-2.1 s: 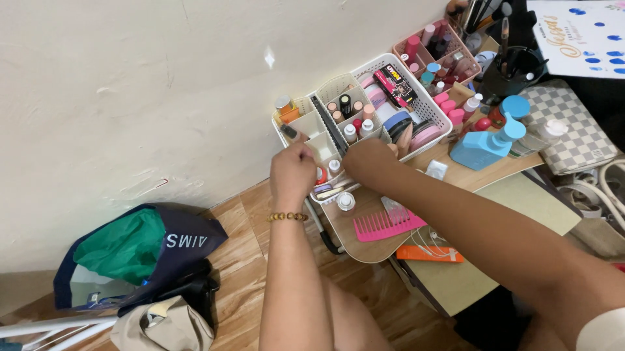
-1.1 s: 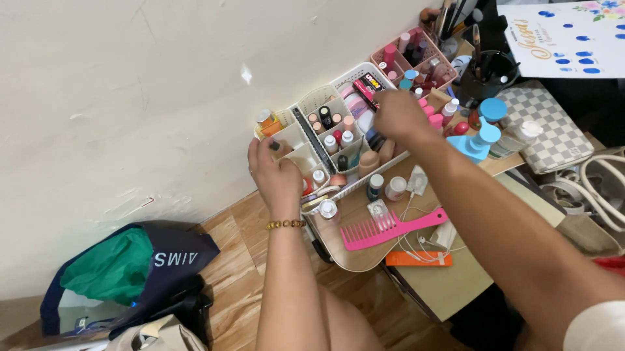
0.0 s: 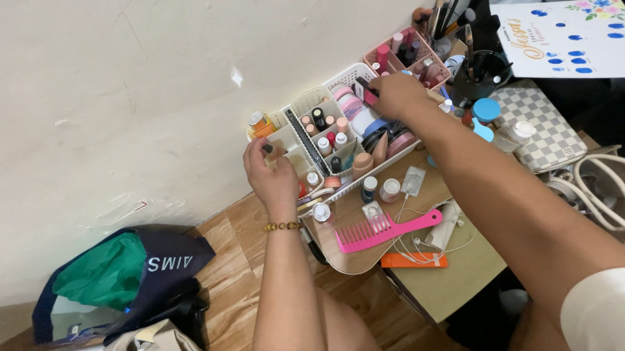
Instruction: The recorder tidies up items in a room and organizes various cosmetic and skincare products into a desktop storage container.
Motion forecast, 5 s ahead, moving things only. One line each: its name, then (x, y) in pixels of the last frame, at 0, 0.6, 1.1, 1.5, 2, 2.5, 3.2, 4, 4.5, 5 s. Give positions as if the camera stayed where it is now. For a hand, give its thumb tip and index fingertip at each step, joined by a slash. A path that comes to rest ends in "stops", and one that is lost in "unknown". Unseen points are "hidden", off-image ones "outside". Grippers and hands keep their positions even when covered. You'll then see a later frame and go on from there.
white round compact: (362, 121) (362, 121) (362, 121) (359, 117) (354, 112) (355, 117) (354, 110) stops
blue and black round compact: (375, 131) (375, 131) (375, 131) (375, 131) (375, 131) (375, 131) (375, 131) (361, 121) (359, 117) (359, 117)
pink round compact: (400, 142) (400, 142) (400, 142) (400, 142) (400, 142) (400, 142) (400, 142) (388, 144) (368, 135) (371, 135)
right hand: (378, 103)/(371, 87) (378, 104)/(368, 104) (366, 115)/(366, 114) (362, 117)/(365, 116) (367, 117)/(353, 101) (360, 108)/(348, 102) (409, 123)/(387, 121) (401, 137)/(382, 131) (381, 137)/(368, 113) (391, 143)/(365, 132)

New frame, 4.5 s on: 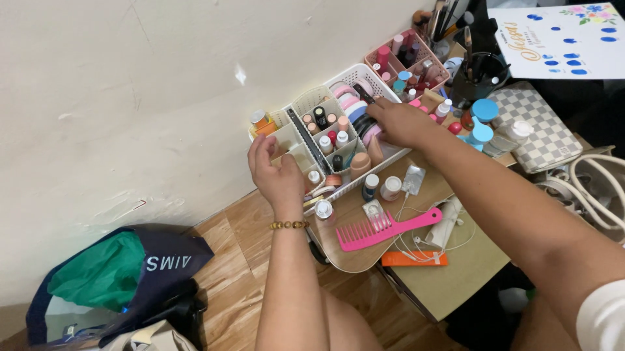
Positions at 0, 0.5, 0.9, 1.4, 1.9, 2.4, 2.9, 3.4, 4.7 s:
blue pump bottle: (476, 138) (476, 138) (476, 138) (476, 138) (476, 138) (476, 138) (476, 138) (476, 138) (483, 128)
clear pink spray bottle: (325, 214) (325, 214) (325, 214) (325, 214) (325, 214) (356, 176) (395, 130) (384, 138) (390, 132)
left hand: (283, 157)/(274, 139) (282, 155)/(273, 138) (286, 155)/(279, 136) (333, 159)/(334, 148) (348, 167)/(350, 160) (331, 219)/(328, 201) (331, 141)/(330, 125) (316, 144)/(309, 132) (376, 164)/(375, 151)
right hand: (382, 137)/(369, 113) (393, 143)/(367, 131) (386, 149)/(373, 144) (376, 153)/(370, 148) (385, 153)/(381, 137) (341, 221)/(336, 203) (378, 145)/(398, 120) (380, 148)/(378, 135) (485, 133)/(476, 113)

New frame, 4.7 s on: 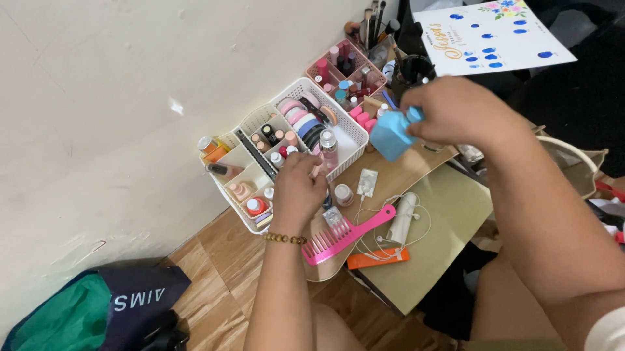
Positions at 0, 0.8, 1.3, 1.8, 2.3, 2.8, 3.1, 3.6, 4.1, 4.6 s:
blue pump bottle: (394, 134) (341, 133) (337, 120) stops
pale pink bottle with white cap: (344, 195) (344, 195) (350, 194) (341, 138) (340, 143) stops
dark blue bottle with white cap: (327, 199) (327, 199) (323, 190) (323, 190) (321, 190) (339, 147) (333, 156) (330, 162) (347, 145) (367, 122)
left hand: (321, 174)/(319, 161) (314, 173)/(312, 161) (326, 200)/(324, 179) (325, 200)/(321, 182) (325, 194)/(323, 182) (297, 163)/(292, 156) (312, 172)/(309, 160) (321, 179)/(320, 161) (311, 173)/(313, 160) (313, 170)/(313, 160)
right hand: (414, 132)/(406, 114) (354, 122)/(346, 115) (351, 202)/(342, 185) (330, 145)/(344, 122) (348, 169)/(343, 146) (337, 156)/(341, 132) (340, 164)/(327, 144) (333, 169)/(330, 153) (344, 147)/(353, 138) (365, 119)/(376, 108)

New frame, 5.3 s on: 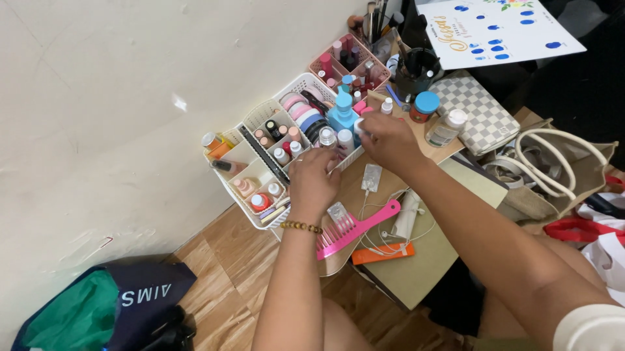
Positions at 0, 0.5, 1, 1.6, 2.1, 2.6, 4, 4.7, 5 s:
clear bottle with white cap: (446, 128) (446, 128) (413, 139) (367, 156) (277, 132) (275, 111) (300, 85) (315, 97) (315, 97)
left hand: (336, 171)/(335, 157) (330, 168)/(327, 156) (373, 162)/(375, 155) (266, 159)/(265, 153) (287, 156)/(276, 132) (272, 148)/(265, 130) (291, 152)/(274, 133) (347, 151)/(347, 145) (361, 156)/(362, 152)
right hand: (362, 135)/(362, 126) (364, 137)/(362, 128) (435, 134)/(435, 112) (362, 158)/(385, 136) (279, 123)/(276, 100) (285, 118)/(265, 84) (313, 114)/(315, 85) (369, 145)/(368, 140) (423, 125)/(423, 102)

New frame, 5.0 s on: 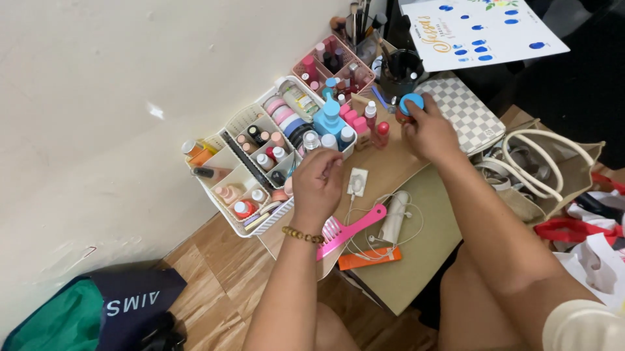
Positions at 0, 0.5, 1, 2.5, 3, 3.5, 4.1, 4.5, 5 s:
orange jar with blue lid: (409, 107) (415, 122) hidden hidden hidden (399, 131) (387, 124) (385, 125) (382, 127)
small bottle with red cap: (382, 134) (382, 134) (384, 134) (373, 124) stops
left hand: (340, 160)/(341, 157) (281, 159)/(283, 156) (291, 156)/(292, 151) (295, 159)/(295, 152) (299, 159)/(301, 151) (297, 158)/(299, 150) (302, 161)/(303, 152) (310, 160)/(311, 153) (313, 159)/(315, 152)
right hand: (407, 125)/(407, 103) (407, 129)/(419, 110) (377, 151)/(383, 120) (370, 140)/(382, 115) (375, 131)/(385, 118) (395, 140)/(393, 113) (373, 133)/(378, 100) (376, 138)/(378, 99) (376, 141)/(373, 114)

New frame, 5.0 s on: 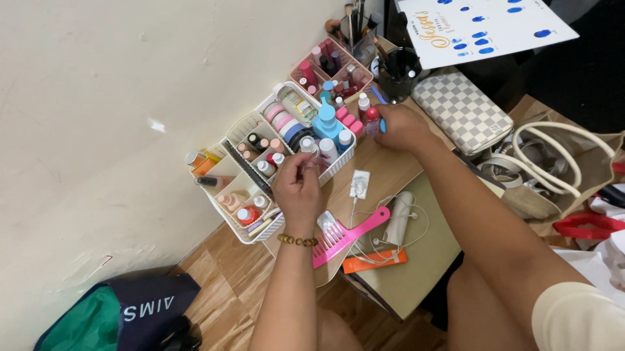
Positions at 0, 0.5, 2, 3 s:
orange jar with blue lid: (383, 126) (396, 126) stops
small clear plastic packet: (359, 184) (359, 184) (368, 187) (400, 164)
small silver blister packet: (326, 221) (326, 221) (338, 219) (377, 166)
left hand: (309, 162)/(310, 155) (312, 162)/(313, 154) (326, 220)/(328, 211) (386, 170)/(387, 159)
right hand: (377, 141)/(374, 114) (393, 134)/(399, 112) (375, 197)/(370, 186) (383, 178)/(381, 157)

